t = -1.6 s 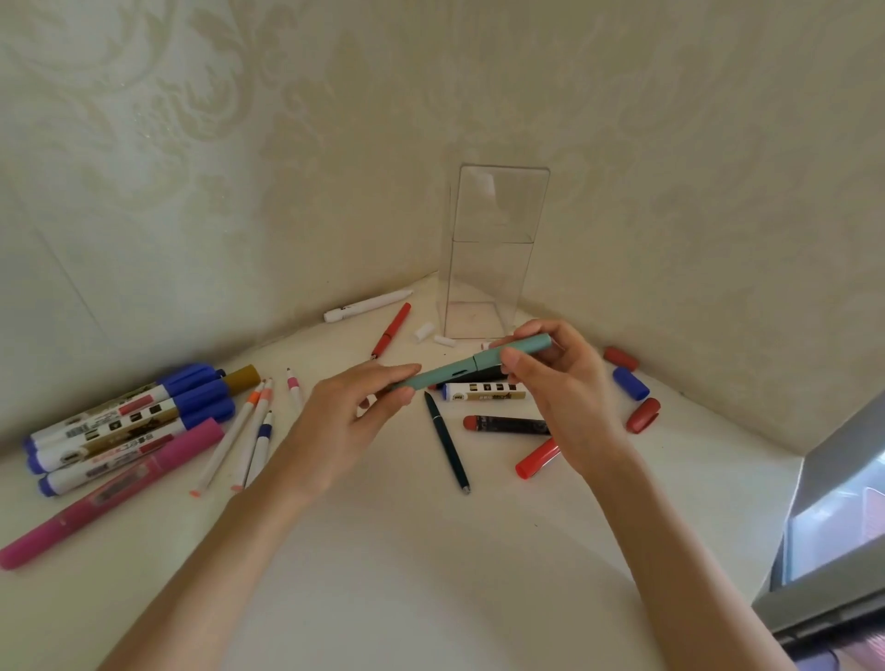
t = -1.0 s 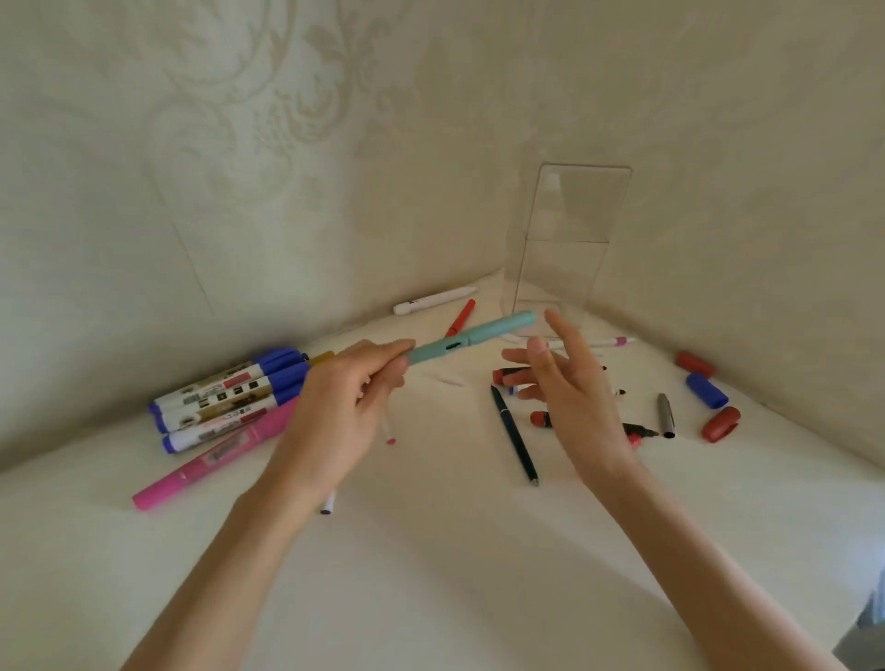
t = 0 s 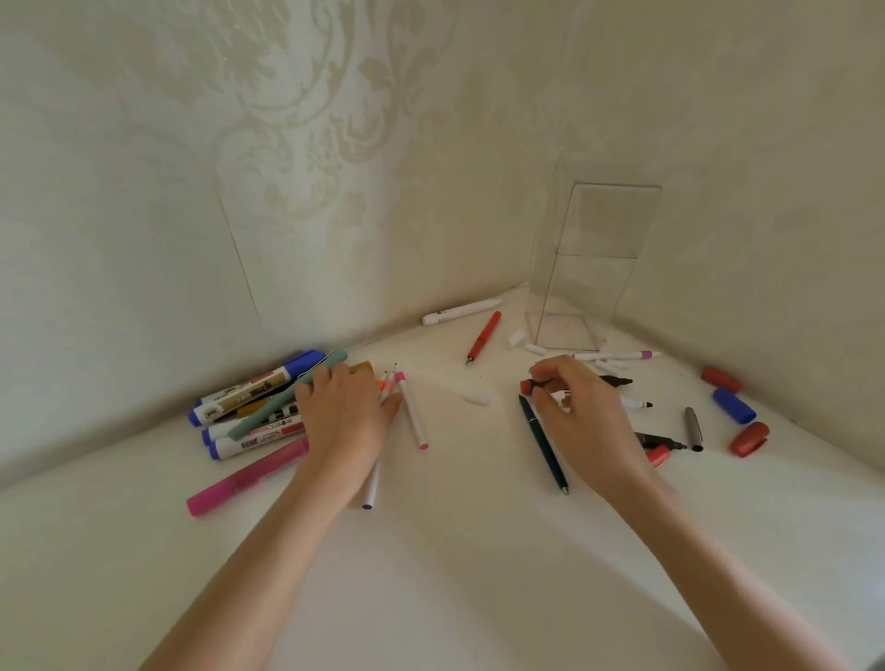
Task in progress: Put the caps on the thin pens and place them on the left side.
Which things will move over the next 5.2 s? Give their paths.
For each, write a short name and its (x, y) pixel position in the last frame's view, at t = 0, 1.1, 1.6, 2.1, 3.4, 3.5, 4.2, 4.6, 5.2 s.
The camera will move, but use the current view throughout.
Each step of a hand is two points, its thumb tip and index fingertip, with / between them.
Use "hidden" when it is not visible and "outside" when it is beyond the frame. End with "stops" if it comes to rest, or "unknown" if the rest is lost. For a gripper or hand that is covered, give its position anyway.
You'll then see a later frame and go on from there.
thin white pen with salmon band: hidden (422, 370) (429, 382) (393, 400) (342, 467) stops
thin white pen with blue band: (373, 483) (373, 483) (373, 483) (373, 483) (438, 393) (442, 393) (442, 400) (449, 418) (380, 409)
small white pen cap: hidden (500, 331) (494, 359) (425, 367) hidden hidden hidden hidden hidden
small white pen cap: hidden hidden hidden hidden (520, 335) (515, 347) (519, 363) (509, 388) (425, 373)
left hand: (396, 380)/(368, 381) (457, 350)/(462, 347) (456, 375)/(458, 367) (411, 392)/(409, 371) (462, 394)/(443, 396) (472, 391)/(452, 394) (469, 399)/(447, 400) (480, 417)/(455, 420) (401, 403)/(392, 404)
right hand: (538, 385)/(525, 367) (496, 337)/(495, 326) (485, 365)/(482, 357) (475, 346)/(478, 334) (521, 329)/(512, 316) (512, 350)/(506, 334) (505, 373)/(500, 352) (491, 398)/(495, 382) (486, 362)/(481, 331)

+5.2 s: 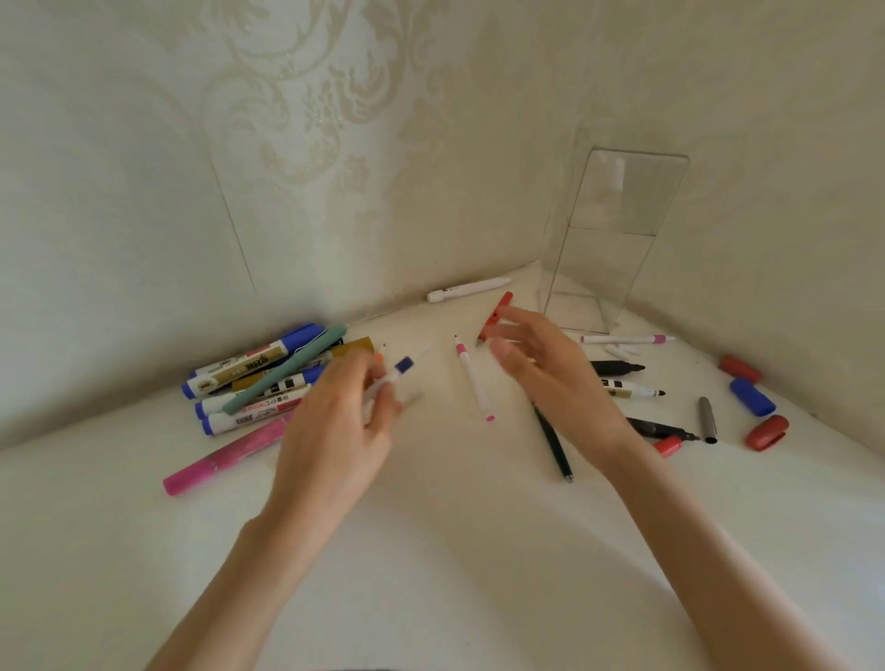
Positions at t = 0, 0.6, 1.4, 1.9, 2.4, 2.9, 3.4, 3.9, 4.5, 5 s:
thin white pen with blue band: (378, 387) (350, 456) stops
thin white pen with orange band: (367, 379) (370, 375) (399, 340) (429, 364) (426, 366) (430, 370) (438, 377) (439, 392) (318, 414) (338, 444)
wide white pen cap: (520, 315) (520, 315) (522, 317) (515, 412) (529, 418) (529, 418) (529, 418) (529, 418) (529, 418) (525, 399)
small white pen cap: (426, 351) (398, 415) stops
small white pen cap: hidden hidden hidden (626, 350) (574, 335) (517, 317) (515, 338) (499, 378) (363, 383) (383, 404)
left hand: (400, 382)/(390, 383) (374, 363)/(350, 368) (409, 340)/(403, 345) (442, 366)/(440, 356) (440, 363)/(438, 357) (454, 361)/(452, 357) (465, 369)/(464, 363) (461, 391)/(453, 390) (334, 414)/(336, 410) (450, 289)/(454, 281)
right hand: (491, 341)/(487, 309) (575, 331)/(563, 313) (525, 326)/(514, 312) (484, 418)/(491, 392) (613, 349)/(616, 347) (520, 328)/(504, 314) (510, 345)/(505, 333) (488, 375)/(481, 368) (523, 336)/(522, 323) (502, 390)/(511, 382)

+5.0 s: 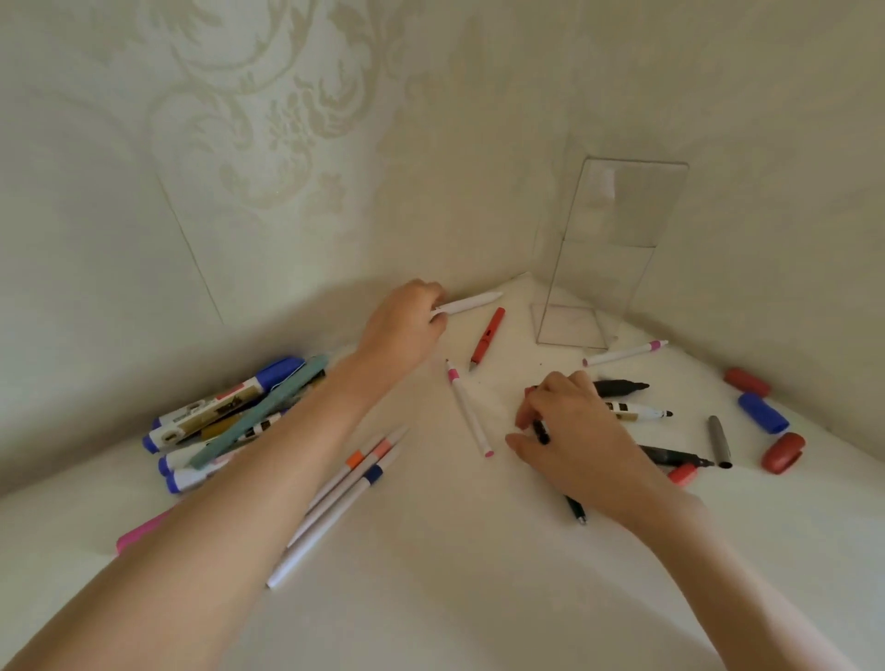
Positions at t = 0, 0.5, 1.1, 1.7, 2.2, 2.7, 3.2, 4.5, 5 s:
thick white pen: (459, 304) (460, 299) (478, 394) (451, 430) (319, 436) (271, 552) (322, 502) stops
thin white pen with pink band: (469, 410) (469, 410) (469, 410) (469, 410) (469, 410) (469, 410) (459, 413) (472, 389) (475, 399)
wide white pen cap: (527, 433) (566, 370) (559, 347) (519, 360) (379, 384) hidden hidden hidden hidden
left hand: (438, 310)/(442, 301) (441, 309)/(435, 304) (469, 405)/(469, 387) (476, 422)/(456, 415) (342, 422)/(333, 417) (393, 417)/(374, 398) (454, 376)/(432, 375) (495, 401)/(484, 387) (492, 407)/(487, 392)
right hand: (500, 422)/(509, 412) (545, 366)/(545, 354) (565, 345)/(556, 347) (515, 366)/(520, 357) (512, 394)/(507, 376) (689, 384)/(680, 358) (599, 364)/(607, 371) (586, 343)/(570, 338) (568, 350)/(557, 341)

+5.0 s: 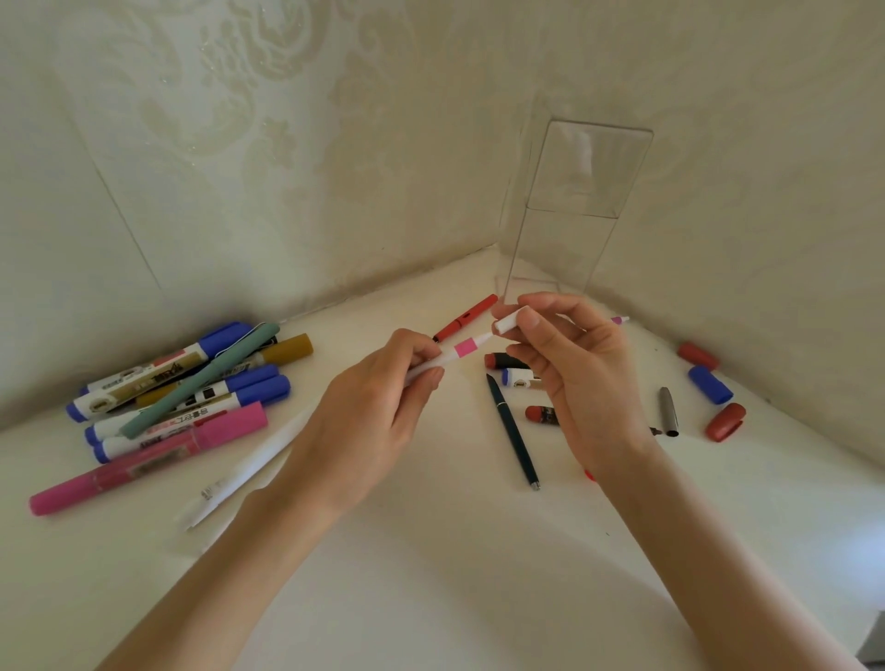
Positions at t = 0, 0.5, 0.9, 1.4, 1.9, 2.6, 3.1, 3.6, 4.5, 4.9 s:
thin white pen with pink band: (429, 365) (436, 364) (441, 372) (303, 404) (354, 350) (371, 355) (387, 369) (388, 379) (298, 385) (304, 400)
small white pen cap: (510, 321) (499, 324) (491, 331) hidden hidden hidden hidden hidden hidden hidden
small white pen cap: hidden hidden hidden hidden hidden hidden (482, 322) (473, 323) (351, 354) (342, 375)
left hand: (446, 374)/(442, 359) (447, 369)/(445, 364) (448, 374)/(448, 378) (330, 394)/(328, 391) (375, 347)/(374, 351) (383, 359)/(385, 359) (411, 374)/(411, 367) (417, 380)/(420, 376) (311, 384)/(325, 361) (309, 384)/(320, 366)
right hand: (524, 317)/(515, 308) (513, 325)/(504, 313) (498, 333)/(498, 317) (455, 336)/(433, 339) (609, 291)/(585, 277) (540, 312)/(533, 310) (498, 318)/(492, 308) (487, 324)/(481, 311) (468, 346)/(458, 319) (606, 349)/(587, 325)

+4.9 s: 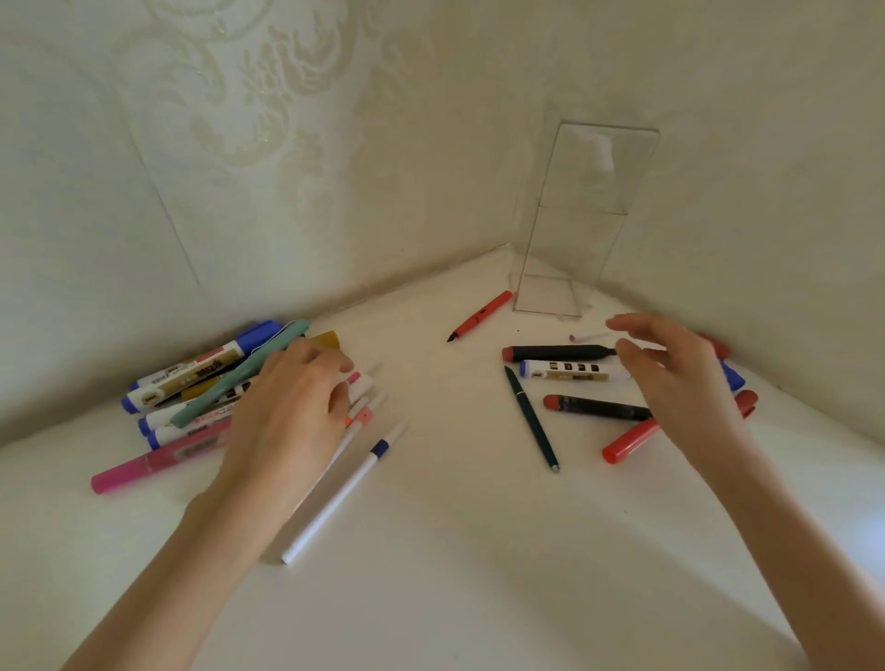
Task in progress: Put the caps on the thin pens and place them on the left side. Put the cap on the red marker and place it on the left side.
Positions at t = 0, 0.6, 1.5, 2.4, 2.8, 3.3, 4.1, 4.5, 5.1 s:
thin white pen with pink band: (342, 387) hidden hidden hidden hidden hidden (316, 409) stops
thin white pen with purple band: (595, 335) (595, 335) (595, 335) (595, 335) (595, 335) (595, 335) (595, 335) (595, 335) (623, 324)
red fountain pen: (480, 315) (484, 304) (416, 332) (442, 387) (408, 411) (321, 422) hidden hidden (319, 455)
long red fountain pen cap: (632, 440) (632, 440) (556, 349) (520, 379) (482, 389) (352, 381) hidden hidden (382, 395)
clear plastic pen holder: (579, 219) (579, 219) (579, 219) (579, 219) (579, 219) (579, 219) (550, 214) (533, 211) (533, 211)
left hand: (341, 377)/(350, 359) (482, 305)/(460, 308) (414, 328)/(388, 290) (446, 388)/(459, 386) (419, 424)/(431, 418) (324, 434)/(307, 417) (503, 298)/(497, 247) (470, 305)/(473, 279) (600, 316)/(592, 310)
right hand: (619, 338)/(601, 317) (753, 367)/(729, 346) (553, 357)/(552, 347) (515, 378)/(510, 370) (468, 388)/(463, 374) (393, 385)/(393, 362) (561, 289)/(572, 256) (584, 302)/(598, 312) (677, 297)/(662, 281)

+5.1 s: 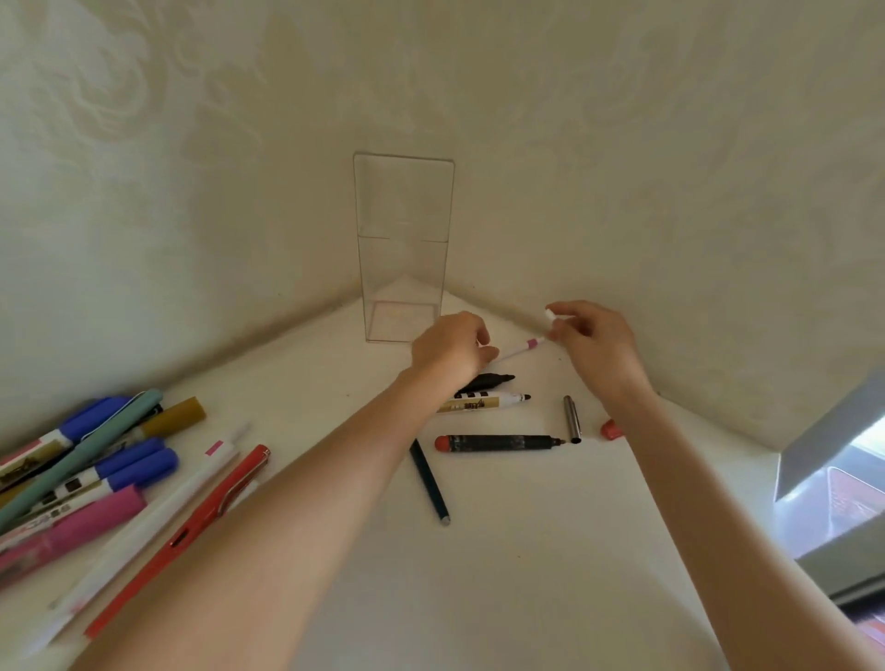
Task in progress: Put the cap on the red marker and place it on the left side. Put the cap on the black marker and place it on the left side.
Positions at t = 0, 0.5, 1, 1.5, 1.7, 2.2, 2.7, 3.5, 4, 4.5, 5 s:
thin white pen with purple band: (507, 353) (390, 348) (371, 404) (372, 409) (382, 412) (372, 415) (229, 476) (128, 527) stops
black marker with red end: (478, 383) (478, 383) (478, 383) (478, 383) (478, 383) (478, 383) (478, 383) (478, 383) (461, 385) (405, 346) (375, 398)
short red marker cap: (592, 361) (592, 361) (592, 361) (592, 361) (592, 361) (592, 361) (592, 361) (592, 361) (588, 356) (495, 346) (459, 373)
small white pen cap: (550, 315) (499, 315) (450, 356) (452, 352) (444, 357) (425, 344) (322, 427) (195, 449) stops
left hand: (491, 343)/(484, 338) (374, 366)/(374, 362) (359, 433)/(370, 403) (354, 438)/(368, 408) (366, 444)/(379, 414) (367, 454)/(377, 425) (230, 494)/(235, 482) (439, 357)/(447, 353) (465, 361)/(455, 370) (406, 354)/(400, 350) (389, 403)/(380, 392)
right hand: (556, 319)/(542, 304) (508, 317)/(487, 294) (458, 352)/(452, 351) (442, 356)/(443, 352) (432, 362)/(443, 363) (416, 357)/(418, 348) (284, 442)/(274, 431) (619, 363)/(594, 351) (587, 354)/(590, 375) (493, 355)/(480, 336) (455, 383)/(440, 356)

